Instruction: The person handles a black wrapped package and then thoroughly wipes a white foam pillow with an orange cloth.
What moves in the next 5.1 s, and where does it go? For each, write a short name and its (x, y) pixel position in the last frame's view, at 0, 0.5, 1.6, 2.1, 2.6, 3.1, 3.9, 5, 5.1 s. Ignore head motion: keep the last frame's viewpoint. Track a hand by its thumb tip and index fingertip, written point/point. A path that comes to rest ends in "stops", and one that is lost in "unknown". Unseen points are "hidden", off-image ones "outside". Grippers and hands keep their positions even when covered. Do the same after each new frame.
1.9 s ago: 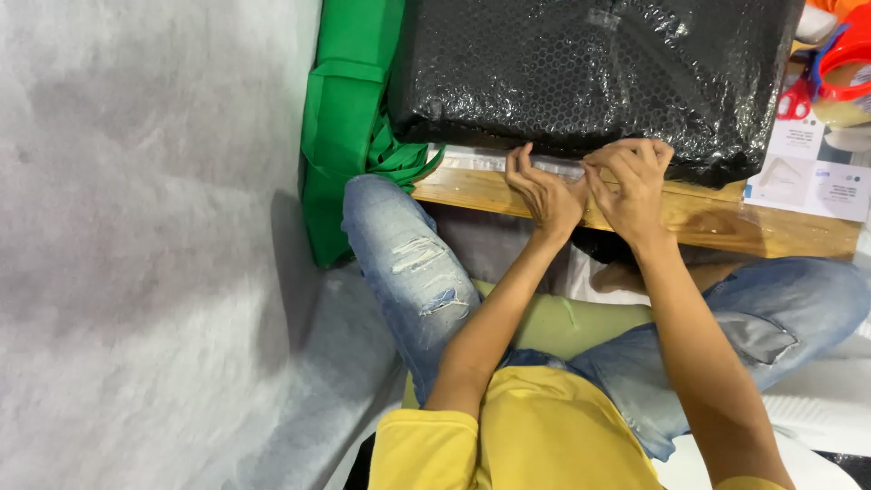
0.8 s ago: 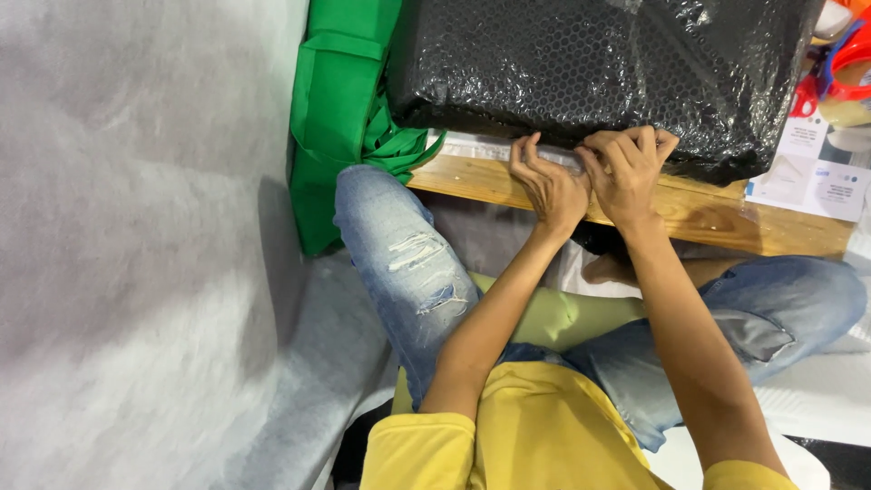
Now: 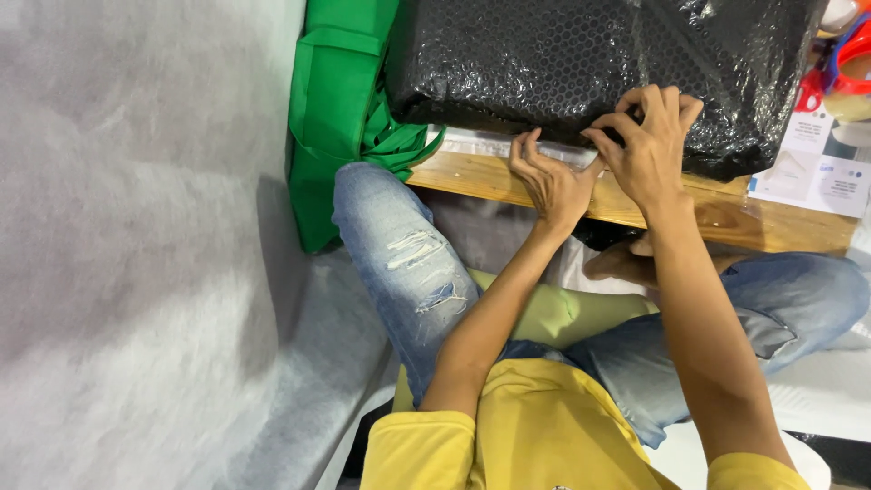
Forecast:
black bubble-wrapped package: (599, 57) (613, 41) (632, 17) outside (657, 89) (614, 93) (622, 87) stops
left hand: (607, 149)/(536, 132) (622, 155)/(539, 131) outside (411, 8)/outside (447, 31)/outside (449, 57)/(438, 17) (597, 133)/(612, 72) outside outside
right hand: (582, 129)/(600, 120) (631, 107)/(661, 109) (786, 34)/(784, 44) outside (859, 136)/(850, 115) (741, 124)/(798, 94) (607, 124)/(619, 71) outside outside

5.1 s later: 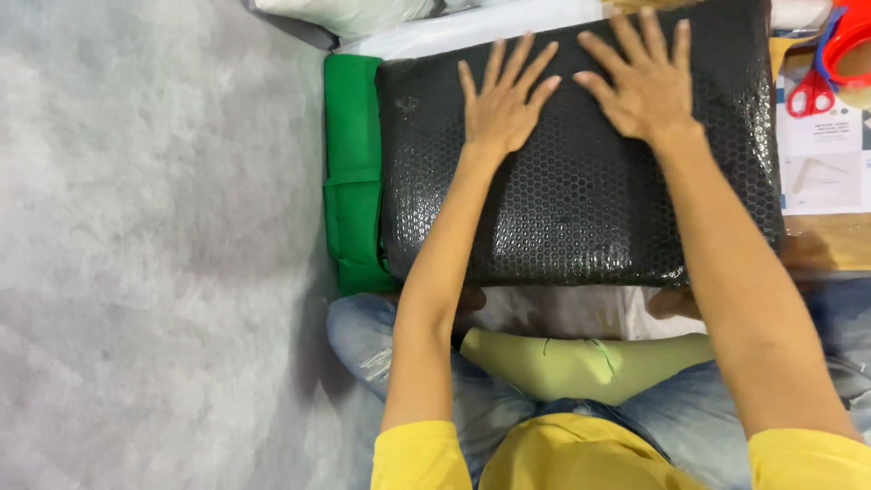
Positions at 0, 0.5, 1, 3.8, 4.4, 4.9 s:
black bubble-wrapped package: (577, 152) (577, 152) (577, 152) outside outside outside
left hand: (557, 81)/(553, 42) (558, 159)/(536, 100) (538, 203)/(508, 159) (797, 483)/outside outside outside
right hand: (579, 77)/(583, 32) (577, 140)/(608, 74) (602, 194)/(636, 140) unknown

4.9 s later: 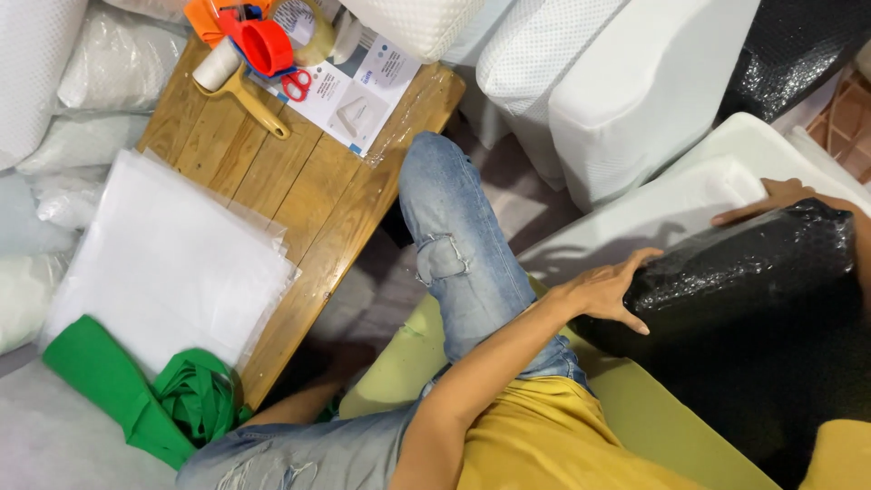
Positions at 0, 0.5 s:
white foam pillow: (653, 220) (664, 203)
left hand: (647, 335)/(659, 258) (638, 339)/(669, 278)
right hand: (744, 218)/(780, 182) (762, 180)/(784, 144)

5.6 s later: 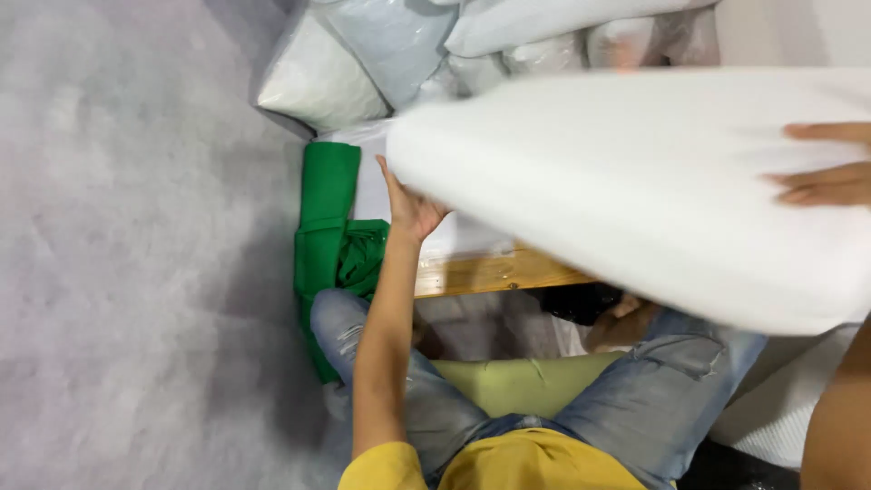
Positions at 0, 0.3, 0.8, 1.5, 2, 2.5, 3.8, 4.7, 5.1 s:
white foam pillow: (640, 184) (551, 206) (486, 204) (505, 178) (501, 188) (497, 189) stops
left hand: (382, 159)/(443, 148) (362, 219)/(372, 200) (360, 206)/(342, 208) (387, 162)/(367, 180) (439, 177)/(418, 151) (492, 201)/(488, 175) (401, 176)/(372, 162) (484, 204)/(480, 177) (537, 129)/(534, 119)
right hand: (800, 160)/(754, 146) (689, 228)/(681, 188) (585, 176)/(629, 153) (588, 148)/(612, 148) (566, 168)/(589, 138) (515, 211)/(514, 184) (571, 172)/(597, 148) (555, 217)/(569, 195) (524, 206)/(527, 197)

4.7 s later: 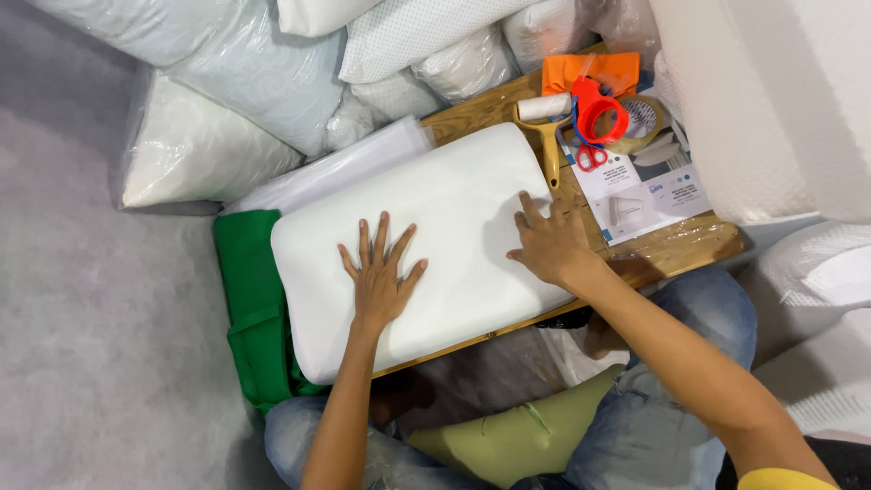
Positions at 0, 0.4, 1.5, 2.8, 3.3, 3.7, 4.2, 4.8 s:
orange cloth: (591, 71) (591, 71) (591, 62) (471, 64) (402, 237) (435, 223) (468, 164) (489, 99)
left hand: (425, 261)/(413, 228) (464, 158)/(457, 147) (558, 56)/(542, 63) (412, 77)/(396, 89) (374, 217)/(365, 229) (394, 216)/(392, 224) (334, 264)/(284, 245) (322, 274)/(299, 236)
right hand: (508, 252)/(518, 220) (472, 243)/(473, 232) (541, 258)/(543, 265) (470, 231)/(478, 215) (466, 243)/(462, 211) (465, 233)/(445, 200) (485, 184)/(459, 152) (504, 122)/(507, 102)

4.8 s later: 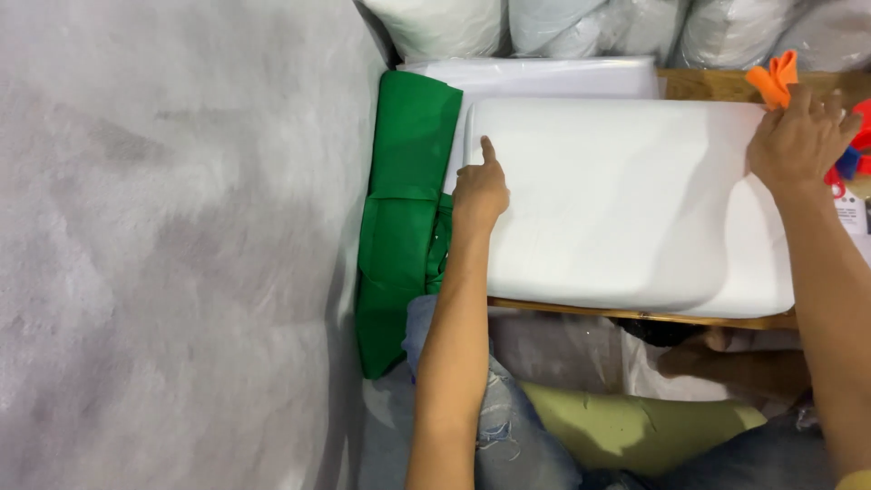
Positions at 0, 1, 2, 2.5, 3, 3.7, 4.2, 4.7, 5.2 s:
white foam pillow: (626, 204) (619, 210) (614, 195) (630, 230) (637, 235) (635, 229) (634, 235) (621, 227) (627, 231)
orange cloth: (776, 82) (814, 111) (759, 150) (750, 211) (632, 164) (772, 206) (554, 242) (654, 263) (692, 248)
left hand: (490, 190)/(481, 139) (480, 186)/(462, 174) (497, 225)/(454, 165) (498, 229)/(454, 168) (474, 188)/(490, 150) (479, 204)/(500, 151) (510, 164)/(496, 157) (500, 216)/(484, 152) (512, 218)/(491, 151)
right hand: (770, 115)/(783, 96) (796, 151)/(811, 101) (754, 186)/(763, 155) (747, 242)/(757, 213) (625, 188)/(635, 157) (747, 226)/(752, 196) (582, 244)/(569, 224) (639, 283)/(632, 258) (710, 281)/(713, 258)

